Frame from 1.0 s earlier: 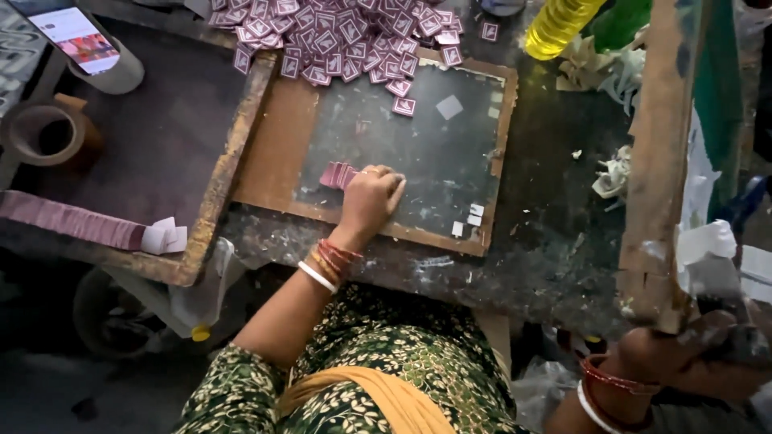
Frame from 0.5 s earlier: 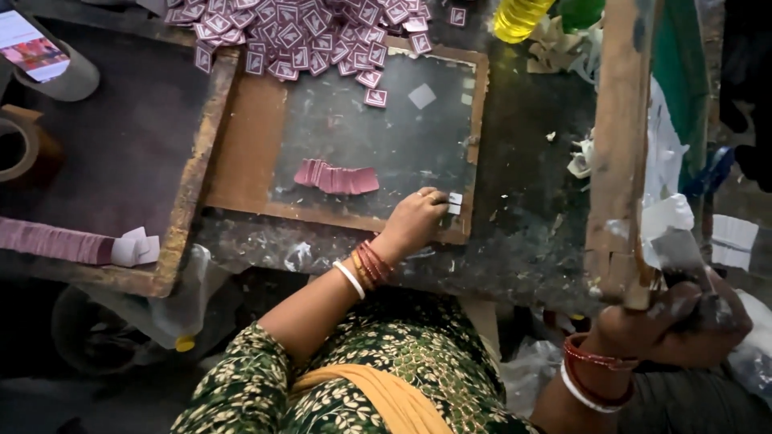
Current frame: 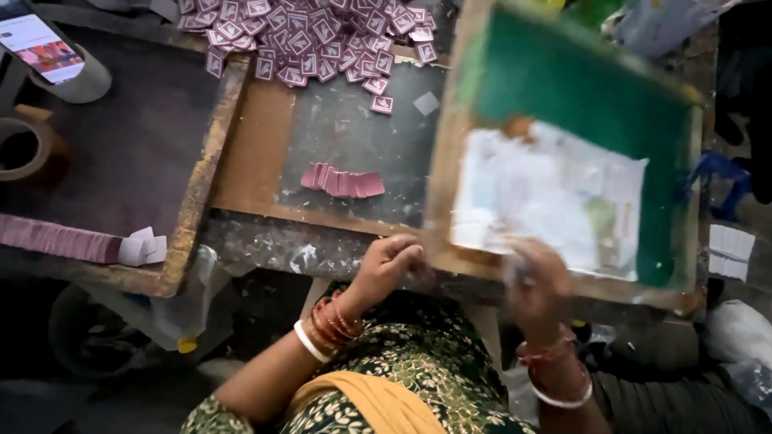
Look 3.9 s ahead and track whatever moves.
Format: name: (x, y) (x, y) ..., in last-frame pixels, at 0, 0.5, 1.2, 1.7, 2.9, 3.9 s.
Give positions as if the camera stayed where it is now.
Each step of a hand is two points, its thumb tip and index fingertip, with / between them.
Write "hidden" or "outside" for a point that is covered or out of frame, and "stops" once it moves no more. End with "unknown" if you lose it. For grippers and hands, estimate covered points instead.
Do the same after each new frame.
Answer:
wooden screen-printing frame with green mesh: (567, 159) (552, 172) (624, 156) (646, 163) (607, 156) (574, 157)
small ink-covered squeegee: (519, 259) (447, 206) (655, 256) (678, 249) (612, 271) (537, 257)
left hand: (430, 260)/(415, 263) (401, 267)/(385, 254) (437, 194)/(432, 189) (386, 196)/(381, 193) (445, 266)/(447, 259) (439, 281)/(425, 266)
right hand: (517, 253)/(519, 240) (447, 221)/(439, 208) (657, 285)/(677, 276) (689, 297)/(700, 284) (608, 275)/(614, 265) (541, 257)/(542, 255)

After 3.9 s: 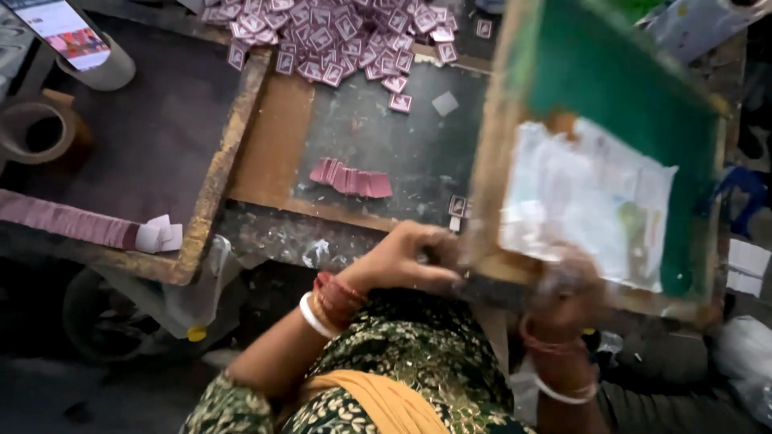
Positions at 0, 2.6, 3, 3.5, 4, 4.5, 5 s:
wooden screen-printing frame with green mesh: (597, 159) (675, 134) (678, 156) (669, 151) (665, 152) (660, 156) (647, 161)
small ink-covered squeegee: (555, 259) (687, 266) (695, 266) (681, 256) (673, 263) (673, 263) (637, 263)
small maroon square label: hidden (456, 209) (457, 209) (437, 183) hidden hidden hidden
left hand: (454, 279)/(440, 264) (442, 187)/(443, 180) (451, 230)/(465, 184) (437, 181)/(450, 147) (391, 195)/(388, 189) (453, 230)/(460, 219) (465, 251)/(467, 245)
right hand: (560, 260)/(560, 258) (684, 345)/(709, 343) (722, 314)/(729, 310) (707, 308)/(709, 296) (702, 307)/(706, 298) (704, 313)/(708, 303) (651, 283)/(655, 274)

